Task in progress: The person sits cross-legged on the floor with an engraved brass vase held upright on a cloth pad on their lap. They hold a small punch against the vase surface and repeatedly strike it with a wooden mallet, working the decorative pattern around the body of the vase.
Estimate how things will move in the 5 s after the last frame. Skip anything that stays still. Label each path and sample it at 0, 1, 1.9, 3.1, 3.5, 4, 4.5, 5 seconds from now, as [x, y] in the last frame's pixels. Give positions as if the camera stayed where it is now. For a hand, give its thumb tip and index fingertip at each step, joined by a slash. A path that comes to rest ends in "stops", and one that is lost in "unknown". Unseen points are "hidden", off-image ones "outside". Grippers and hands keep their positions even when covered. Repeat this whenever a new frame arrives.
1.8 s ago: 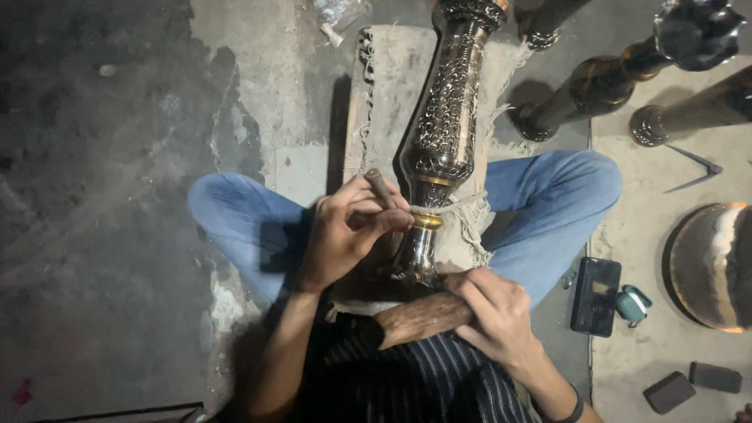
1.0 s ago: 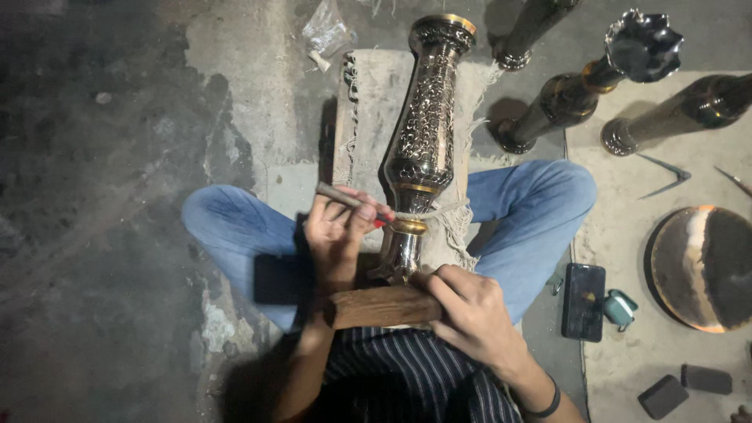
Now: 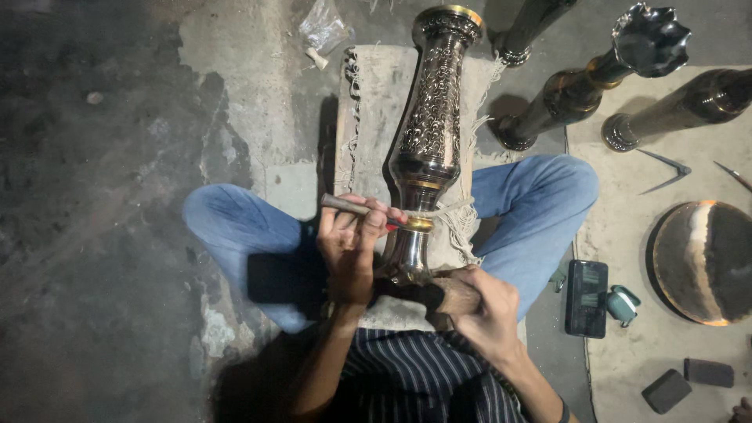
metal punch: [357, 209] [365, 201] [439, 226] [430, 227] [435, 225] [439, 230] [428, 218] [429, 215]
wooden mallet stick: [439, 296] [425, 344] [483, 232] [472, 228] [473, 216] [474, 227] [489, 200] [456, 178]
engraved brass vase: [429, 135] [417, 142] [406, 138] [397, 148] [401, 145] [401, 144] [407, 145] [412, 138]
left hand: [378, 213]/[368, 201] [388, 212]/[373, 191] [433, 240]/[447, 209] [421, 251]/[424, 225] [422, 244]/[438, 218] [423, 249]/[442, 216] [426, 242]/[430, 219] [426, 241]/[430, 209]
right hand: [449, 303]/[453, 274] [420, 321]/[434, 301] [457, 236]/[480, 230] [453, 243]/[472, 229] [460, 236]/[480, 210] [459, 237]/[480, 192] [463, 221]/[490, 170] [476, 204]/[464, 137]

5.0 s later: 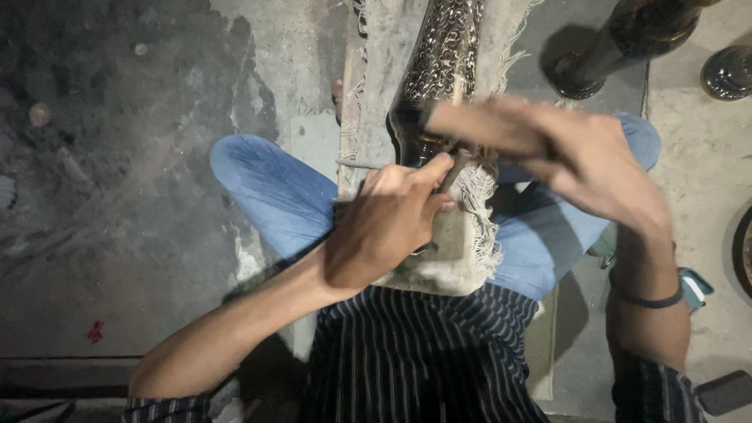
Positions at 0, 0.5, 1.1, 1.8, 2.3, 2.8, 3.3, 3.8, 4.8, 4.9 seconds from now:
metal punch: [452, 173] [466, 177] [463, 177] [460, 170] [463, 167] [466, 165] [470, 162] [471, 182] [473, 175] [472, 175]
wooden mallet stick: [493, 130] [527, 139] [505, 163] [506, 174] [505, 174] [540, 152] [568, 159] [551, 178] [570, 115] [526, 150]
engraved brass vase: [437, 82] [434, 91] [429, 90] [427, 87] [428, 84] [431, 82] [433, 85] [437, 94] [447, 93] [448, 92]
left hand: [448, 201]/[453, 165] [443, 201]/[461, 179] [443, 195]/[461, 172] [439, 196]/[438, 188] [437, 188]/[444, 184] [439, 197]/[448, 192] [464, 188]/[463, 175] [460, 217]/[480, 166] [457, 209]/[475, 177] [462, 205]/[470, 181]
right hand: [515, 161]/[507, 80] [493, 174]/[521, 107] [485, 182]/[504, 119] [495, 192]/[500, 131] [491, 194]/[503, 131] [492, 199]/[482, 137] [513, 171]/[549, 124] [502, 179]/[537, 139] [531, 183]/[529, 125] [538, 185]/[528, 124]

